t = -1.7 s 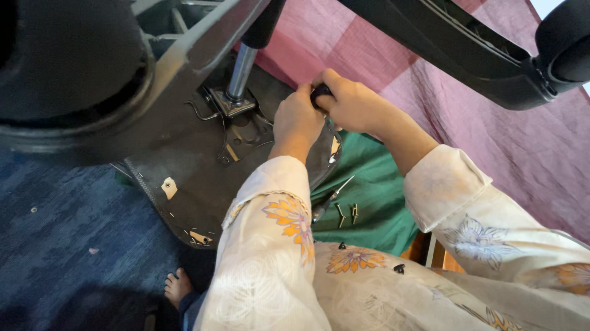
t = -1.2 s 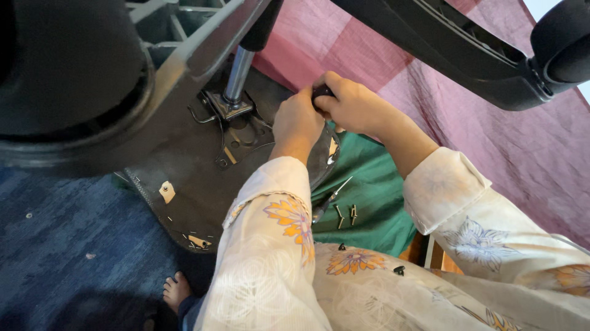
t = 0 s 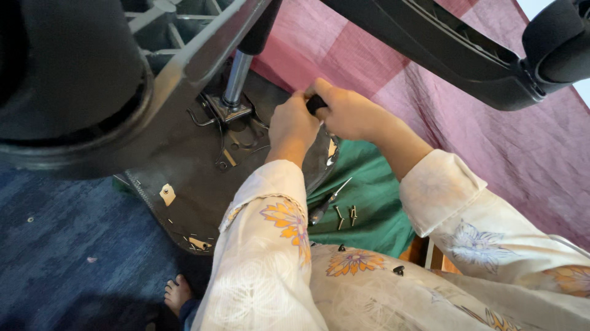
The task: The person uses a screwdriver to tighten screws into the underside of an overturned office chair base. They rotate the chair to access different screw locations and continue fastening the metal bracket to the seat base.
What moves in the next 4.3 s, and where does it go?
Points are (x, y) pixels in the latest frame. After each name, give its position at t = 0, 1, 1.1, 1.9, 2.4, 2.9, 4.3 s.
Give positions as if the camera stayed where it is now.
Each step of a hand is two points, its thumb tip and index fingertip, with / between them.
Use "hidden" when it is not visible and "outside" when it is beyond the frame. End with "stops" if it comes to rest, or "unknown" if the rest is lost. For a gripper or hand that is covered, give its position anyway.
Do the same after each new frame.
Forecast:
large black-handled screwdriver: (314, 105) (318, 98) (318, 100) (322, 95) (322, 99) (318, 102) (317, 104)
right hand: (318, 114)/(313, 95) (314, 102)/(326, 99) (320, 108)/(319, 95) (315, 99)/(331, 83) (318, 104)/(322, 90) (318, 108)/(310, 94) (314, 99)/(322, 92)

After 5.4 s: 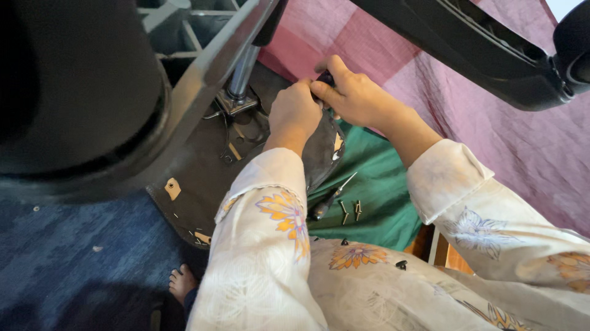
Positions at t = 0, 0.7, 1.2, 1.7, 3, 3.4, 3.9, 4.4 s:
left hand: (322, 99)/(314, 89) (323, 104)/(314, 91) (325, 102)/(316, 89) (329, 104)/(315, 93) (318, 98)/(312, 93) (323, 103)/(313, 96) (321, 105)/(308, 94) (327, 111)/(316, 99)
right hand: (321, 90)/(325, 74) (320, 96)/(316, 82) (323, 96)/(318, 86) (325, 99)/(317, 88) (310, 92)/(310, 75) (317, 102)/(313, 92) (319, 97)/(320, 84) (323, 98)/(329, 88)

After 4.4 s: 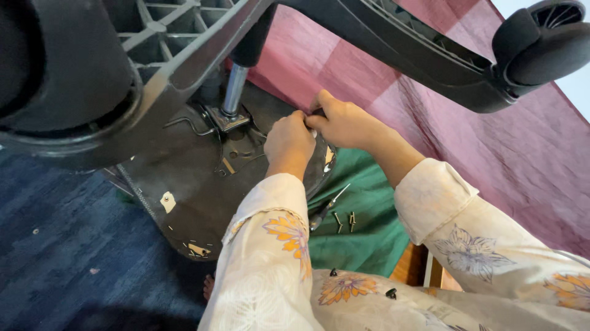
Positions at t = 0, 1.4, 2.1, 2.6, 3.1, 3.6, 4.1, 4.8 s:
large black-handled screwdriver: (314, 116) (316, 110) (312, 108) (309, 113) (300, 117) (305, 105) (300, 102) (301, 101)
left hand: (316, 132)/(305, 120) (314, 127)/(303, 118) (313, 125)/(302, 115) (303, 128)/(295, 114) (286, 125)/(290, 113) (303, 121)/(292, 108) (304, 118)/(292, 105) (305, 115)/(293, 104)
right hand: (310, 120)/(316, 109) (309, 116)/(316, 105) (311, 125)/(296, 107) (306, 115)/(311, 107) (308, 115)/(303, 101) (302, 115)/(304, 92) (301, 111)/(300, 88) (299, 107)/(303, 89)

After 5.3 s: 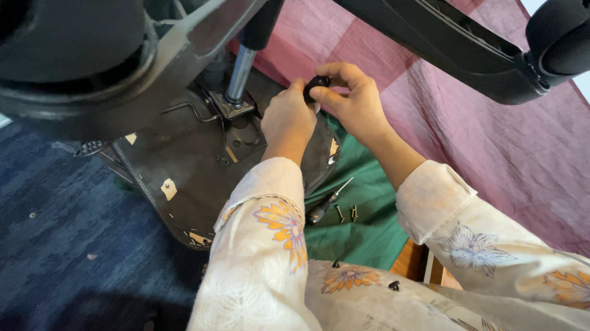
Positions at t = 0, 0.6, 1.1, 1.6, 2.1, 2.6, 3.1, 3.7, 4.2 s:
left hand: (317, 106)/(304, 90) (321, 108)/(310, 92) (321, 106)/(310, 90) (322, 101)/(309, 88) (318, 105)/(306, 90) (306, 107)/(306, 86) (291, 120)/(294, 94) (297, 118)/(305, 95) (298, 117)/(305, 95)
right hand: (318, 94)/(321, 74) (318, 92)/(325, 79) (318, 91)/(330, 77) (316, 89)/(325, 71) (316, 99)/(314, 77) (323, 104)/(320, 83) (336, 93)/(335, 73) stops

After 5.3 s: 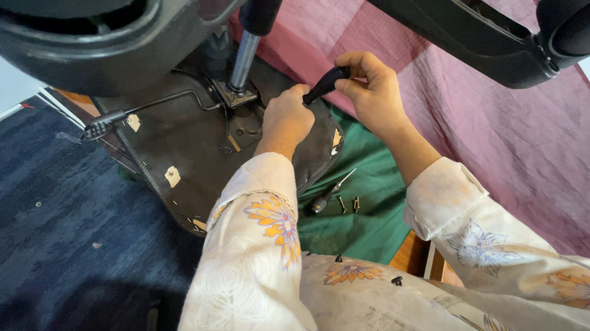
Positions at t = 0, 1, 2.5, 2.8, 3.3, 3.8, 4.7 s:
large black-handled screwdriver: (321, 87) (342, 112) (349, 140) (347, 154) (356, 156) (354, 153) (356, 151)
left hand: (300, 109)/(308, 87) (295, 142)/(296, 121) (267, 192)/(266, 181) (273, 190)/(274, 185) (275, 191)/(274, 191) (276, 191)/(272, 192) (306, 188)/(306, 173)
right hand: (339, 86)/(339, 64) (365, 108)/(368, 88) (393, 122)/(395, 110) (392, 137)/(387, 133) (404, 146)/(394, 153) stops

